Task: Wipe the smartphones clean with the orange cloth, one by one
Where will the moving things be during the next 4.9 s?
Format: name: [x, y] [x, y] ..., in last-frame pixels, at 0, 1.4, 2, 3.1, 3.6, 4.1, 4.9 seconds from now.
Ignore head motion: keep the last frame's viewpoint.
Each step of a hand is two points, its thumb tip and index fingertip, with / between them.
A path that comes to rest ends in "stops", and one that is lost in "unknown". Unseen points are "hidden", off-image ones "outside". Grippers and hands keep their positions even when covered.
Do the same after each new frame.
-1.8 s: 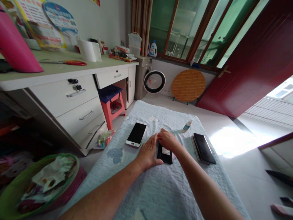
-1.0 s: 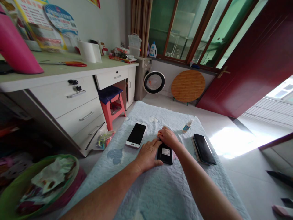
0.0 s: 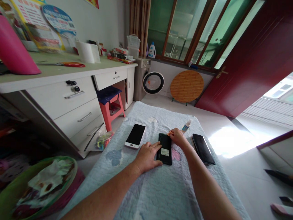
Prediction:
orange cloth: [170, 134] [169, 135] [162, 151] [162, 131] [168, 132] [161, 131] [171, 136]
right hand: [171, 134]/[169, 136] [169, 135]/[168, 136] [164, 152]/[161, 153] [163, 131]/[162, 133] [170, 133]/[167, 135] [163, 132]/[160, 133] [173, 135]/[171, 136]

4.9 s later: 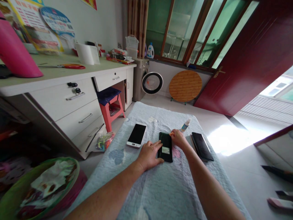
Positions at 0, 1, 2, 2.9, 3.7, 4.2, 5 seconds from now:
orange cloth: [171, 134] [164, 158] [172, 135] [175, 160] [164, 162] [170, 161] [165, 144]
left hand: [164, 162]/[164, 144] [165, 162]/[163, 144] [163, 162]/[163, 144] [162, 160]/[163, 145] [159, 152]/[163, 145] [159, 152]/[163, 145] [163, 161]/[163, 143]
right hand: [172, 134]/[171, 135] [165, 160]/[161, 161] [172, 134]/[170, 137] [175, 160]/[176, 167] [165, 162]/[163, 164] [171, 161]/[169, 163] [165, 143]/[162, 145]

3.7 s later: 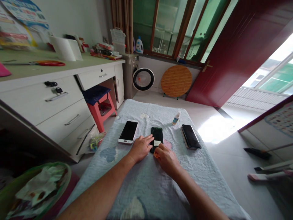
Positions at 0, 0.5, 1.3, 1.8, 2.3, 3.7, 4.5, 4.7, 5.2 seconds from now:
orange cloth: [157, 155] [162, 153] [156, 138] [153, 142] [152, 126] [155, 125] [165, 137] [166, 143] [166, 152]
left hand: [151, 146]/[155, 139] [152, 146]/[155, 138] [155, 154]/[155, 137] [154, 153]/[152, 134] [155, 154]/[150, 130] [157, 154]/[155, 138] stops
right hand: [157, 155]/[155, 156] [163, 153]/[161, 155] [157, 136]/[154, 139] [153, 144]/[151, 147] [152, 127]/[151, 129] [157, 125]/[154, 127] [166, 137]/[164, 140] [166, 143]/[165, 147] [167, 153]/[165, 156]

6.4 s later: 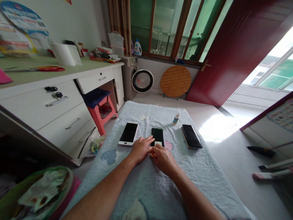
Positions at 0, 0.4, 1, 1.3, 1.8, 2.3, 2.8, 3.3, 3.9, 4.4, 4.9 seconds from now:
orange cloth: [152, 154] [160, 155] [174, 140] [174, 140] [177, 143] stops
black smartphone with white sticker: [157, 140] [157, 141] [158, 141] [158, 141] [157, 141] [157, 140] [157, 137] [159, 141] [158, 141] [157, 143] [190, 130]
left hand: [152, 147]/[155, 139] [152, 147]/[155, 140] [152, 148]/[155, 139] [151, 145]/[153, 137] [152, 142]/[154, 137] [151, 140]/[153, 136] [153, 139]/[153, 133] [154, 142]/[154, 134] [152, 142]/[152, 134] [150, 139]/[152, 131] [149, 138]/[150, 130]
right hand: [153, 155]/[152, 155] [161, 155]/[160, 155] [173, 139]/[173, 139] [171, 140]/[174, 136] [156, 148]/[158, 141] [152, 151]/[157, 140] [160, 148]/[157, 140] [169, 146]/[163, 140] [156, 149]/[162, 139] [157, 151]/[161, 138] [188, 137]/[194, 129]

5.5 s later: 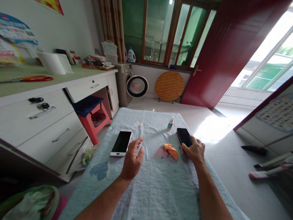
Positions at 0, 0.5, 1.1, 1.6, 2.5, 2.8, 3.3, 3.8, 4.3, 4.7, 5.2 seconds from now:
orange cloth: [171, 151] [171, 151] [171, 151] [171, 151] [166, 147] [165, 146] [166, 146] [162, 149] [157, 152] [158, 165] [155, 145]
white smartphone: [121, 143] [121, 143] [121, 143] [123, 142] [123, 141] [134, 141] [148, 148] [150, 151] stops
left hand: [142, 148]/[144, 139] [142, 147]/[143, 139] [133, 143]/[129, 132] [127, 149]/[117, 137] [127, 145]/[115, 134] [135, 149]/[127, 134] [148, 155]/[142, 142] [156, 164]/[146, 146] [153, 167]/[149, 148] [155, 166]/[148, 148] [152, 166]/[148, 148]
right hand: [183, 143]/[189, 136] [183, 144]/[191, 136] [183, 142]/[194, 135] [171, 147]/[169, 142] [165, 149]/[164, 147] [165, 148]/[163, 147] [166, 147]/[164, 147] [161, 148]/[160, 149] [157, 151]/[154, 153] [158, 165]/[155, 167] [155, 143]/[155, 145]

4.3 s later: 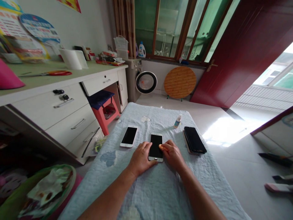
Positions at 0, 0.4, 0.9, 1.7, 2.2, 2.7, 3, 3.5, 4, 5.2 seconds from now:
orange cloth: [162, 147] [162, 160] [160, 140] [154, 134] [160, 134] [152, 133] [157, 134] [157, 133] [152, 139] [156, 154]
left hand: [157, 161]/[154, 143] [159, 161]/[154, 143] [156, 160]/[154, 143] [155, 161]/[155, 143] [156, 160]/[154, 143] [157, 160]/[155, 143] [156, 160]/[155, 143] [156, 160]/[155, 143] [157, 161]/[153, 138] [157, 162]/[154, 145]
right hand: [162, 147]/[159, 149] [162, 161]/[159, 162] [161, 139]/[160, 141] [155, 134]/[152, 135] [161, 135]/[159, 135] [153, 134]/[151, 134] [160, 134]/[157, 134] [159, 133]/[157, 134] [154, 140]/[151, 143] [157, 154]/[154, 156]

